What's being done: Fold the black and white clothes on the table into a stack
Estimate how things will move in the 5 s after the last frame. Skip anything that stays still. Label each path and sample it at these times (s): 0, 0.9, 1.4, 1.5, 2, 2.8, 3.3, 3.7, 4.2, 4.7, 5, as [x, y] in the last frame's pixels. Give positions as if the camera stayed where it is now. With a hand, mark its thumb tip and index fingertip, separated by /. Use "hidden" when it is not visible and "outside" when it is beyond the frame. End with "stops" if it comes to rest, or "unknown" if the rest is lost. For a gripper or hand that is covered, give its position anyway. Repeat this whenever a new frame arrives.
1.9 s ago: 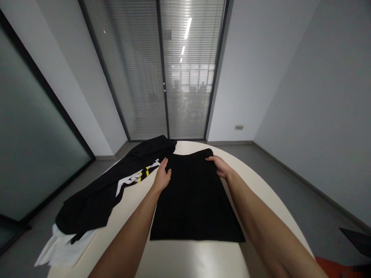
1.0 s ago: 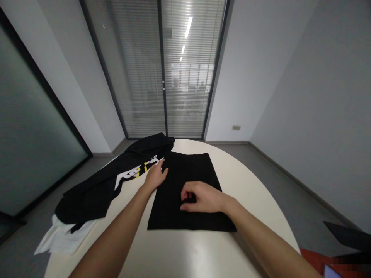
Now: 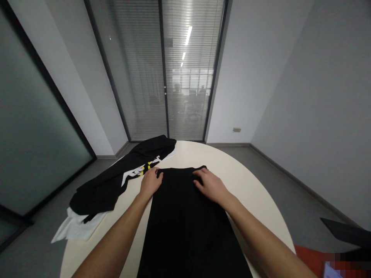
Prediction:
plain black shirt: [187, 218] [187, 215] [187, 211] [187, 209] [188, 203] [190, 193] [191, 201] [189, 208] stops
left hand: [162, 173]/[160, 170] [161, 173]/[158, 174] [160, 169]/[158, 168] [159, 167]/[158, 165] [161, 162]/[159, 159] [164, 159]/[160, 156] [151, 180]/[153, 176] [148, 219]/[150, 208] [153, 204]/[159, 196] [161, 184]/[161, 181] [160, 189]/[162, 184]
right hand: [195, 181]/[193, 175] [206, 170]/[208, 174] [207, 166]/[209, 165] [208, 164]/[210, 163] [213, 161]/[213, 160] [221, 162]/[222, 162] [233, 191]/[231, 190] [237, 220]/[232, 215] [221, 195]/[223, 199] [218, 189]/[214, 185] [217, 193]/[211, 188]

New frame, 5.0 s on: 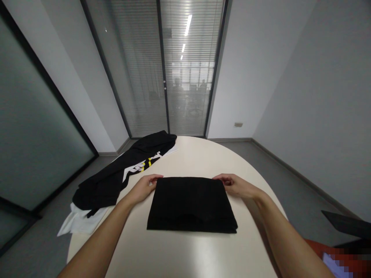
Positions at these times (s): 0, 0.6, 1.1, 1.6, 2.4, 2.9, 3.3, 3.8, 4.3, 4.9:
plain black shirt: [191, 202] [191, 202] [191, 197] [190, 188] stops
left hand: [161, 183]/[163, 179] [161, 180]/[163, 177] [159, 176]/[162, 174] [157, 172]/[160, 169] [175, 199]/[182, 190] [178, 197]/[180, 191] [176, 192]/[178, 188] [176, 198]/[179, 197] [171, 200]/[176, 192] [168, 197]/[178, 186]
right hand: [218, 187]/[212, 182] [215, 187]/[211, 181] [218, 175]/[212, 174] [219, 170]/[211, 165] [208, 205]/[205, 195] [209, 199]/[211, 202] [202, 191]/[197, 188] [201, 202]/[197, 196] [182, 206]/[182, 195] [184, 205]/[182, 198]

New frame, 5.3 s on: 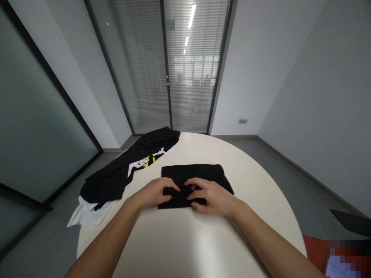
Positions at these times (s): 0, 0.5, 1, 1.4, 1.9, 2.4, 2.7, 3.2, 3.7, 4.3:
plain black shirt: [194, 184] [194, 184] [193, 185] [194, 185] [193, 186] [194, 187] [200, 189] [200, 188] [215, 180] [232, 163]
left hand: [171, 196]/[180, 192] [178, 185]/[182, 181] [176, 188]/[178, 172] [168, 173]/[170, 166] [170, 187]/[165, 185] [173, 182]/[171, 180] [185, 193]/[177, 195] [186, 210]/[195, 185] [180, 187]/[181, 173] unknown
right hand: [195, 203]/[189, 199] [202, 184]/[199, 181] [197, 197]/[192, 175] [212, 207]/[188, 184] [223, 178]/[207, 166] [213, 171]/[220, 187] [213, 167]/[215, 174] [211, 168]/[215, 175] [220, 162]/[223, 163] [240, 149]/[247, 145]

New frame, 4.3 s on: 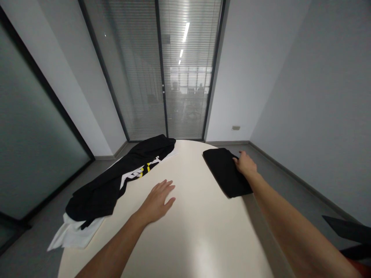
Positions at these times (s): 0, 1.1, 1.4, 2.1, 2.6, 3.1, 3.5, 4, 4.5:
plain black shirt: [227, 171] [240, 166] stops
black Nike T-shirt: [113, 175] [113, 175] [113, 175] [116, 177] [142, 181] [161, 193] [184, 202] [206, 208] [207, 210]
right hand: [234, 157]/[240, 152] [228, 171]/[221, 163] [228, 172]/[225, 162] [221, 175]/[221, 167] [219, 175]/[219, 167] [214, 174]/[213, 168] [194, 187]/[193, 183] [205, 179]/[202, 173] [194, 188]/[198, 186]

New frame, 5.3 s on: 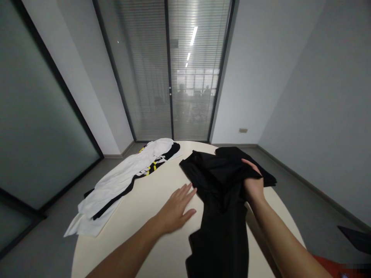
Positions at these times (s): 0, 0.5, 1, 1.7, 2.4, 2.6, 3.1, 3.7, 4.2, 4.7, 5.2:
black Nike T-shirt: [223, 207] [227, 209] [226, 211] [218, 209] [197, 207] [197, 207] [177, 193] [182, 190] [185, 192] [191, 179] [189, 187]
left hand: [195, 211]/[198, 190] [203, 227]/[213, 211] [189, 195]/[191, 181] [174, 178]/[174, 169] [171, 189]/[161, 165] [173, 193]/[167, 169] [147, 169]/[144, 157] [143, 173]/[144, 165] [180, 222]/[185, 209] [148, 172]/[150, 166] [141, 171]/[144, 168]
right hand: [242, 166]/[242, 159] [232, 169]/[224, 164] [203, 194]/[197, 192] [205, 207]/[200, 186] [208, 193]/[207, 182] [207, 211]/[202, 196] [203, 197]/[200, 192] [221, 190]/[222, 192] [209, 198]/[210, 194] [229, 175]/[224, 166] [241, 207]/[218, 184]

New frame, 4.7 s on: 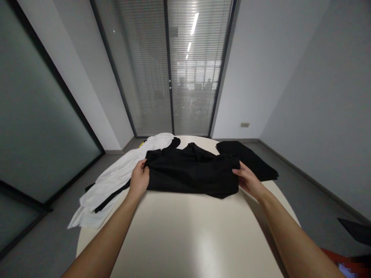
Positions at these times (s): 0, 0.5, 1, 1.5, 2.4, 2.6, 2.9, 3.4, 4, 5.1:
black Nike T-shirt: [191, 173] [189, 181] [194, 191] [189, 197] [185, 182] [186, 183] [188, 190] [185, 189] [188, 186] [188, 192]
left hand: [148, 166]/[149, 161] [141, 165]/[144, 163] [185, 205]/[188, 193] [190, 261]/[194, 253] [173, 190]/[178, 187] [177, 190]/[182, 186] [190, 214]/[194, 199] [194, 234]/[197, 225] [200, 240]/[198, 230] [191, 208]/[191, 202]
right hand: [231, 169]/[225, 160] [242, 200]/[219, 178] [221, 179]/[225, 171] [230, 166]/[229, 166] [225, 173]/[228, 159] [227, 185]/[222, 172] [231, 168]/[231, 157] [226, 177]/[222, 161] [236, 167]/[237, 161] [217, 176]/[216, 176]

